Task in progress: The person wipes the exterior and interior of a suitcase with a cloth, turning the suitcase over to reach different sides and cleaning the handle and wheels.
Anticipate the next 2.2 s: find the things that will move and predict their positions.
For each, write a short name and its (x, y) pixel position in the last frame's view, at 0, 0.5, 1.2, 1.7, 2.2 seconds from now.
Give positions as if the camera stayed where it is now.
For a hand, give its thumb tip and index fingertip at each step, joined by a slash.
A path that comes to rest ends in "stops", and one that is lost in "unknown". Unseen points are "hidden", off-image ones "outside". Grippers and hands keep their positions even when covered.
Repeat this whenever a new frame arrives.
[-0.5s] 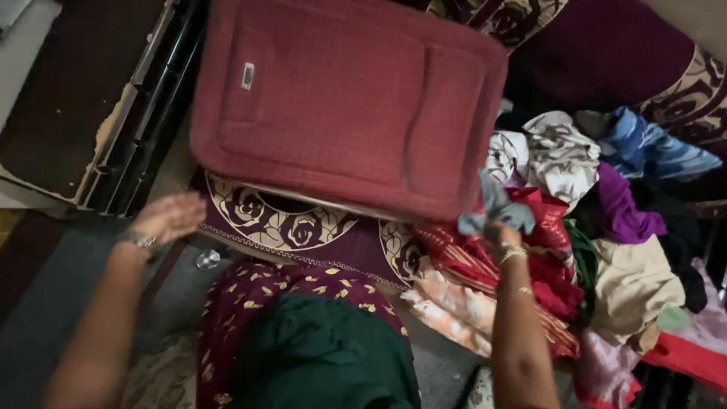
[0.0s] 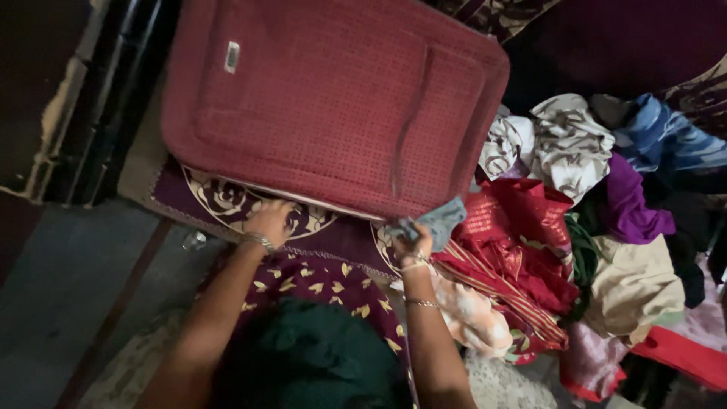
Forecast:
maroon suitcase: (335, 105) (329, 104) (307, 111) (306, 108) (306, 145)
grey-blue cleaning cloth: (432, 224) (462, 219) outside (460, 57) (437, 240)
left hand: (288, 231)/(289, 204) (278, 189)/(282, 165) (268, 228)/(266, 229) (262, 212)/(259, 205) (304, 269)/(295, 250)
right hand: (415, 223)/(410, 220) (440, 225)/(436, 220) outside (441, 72)/(447, 67) (428, 246)/(438, 240)

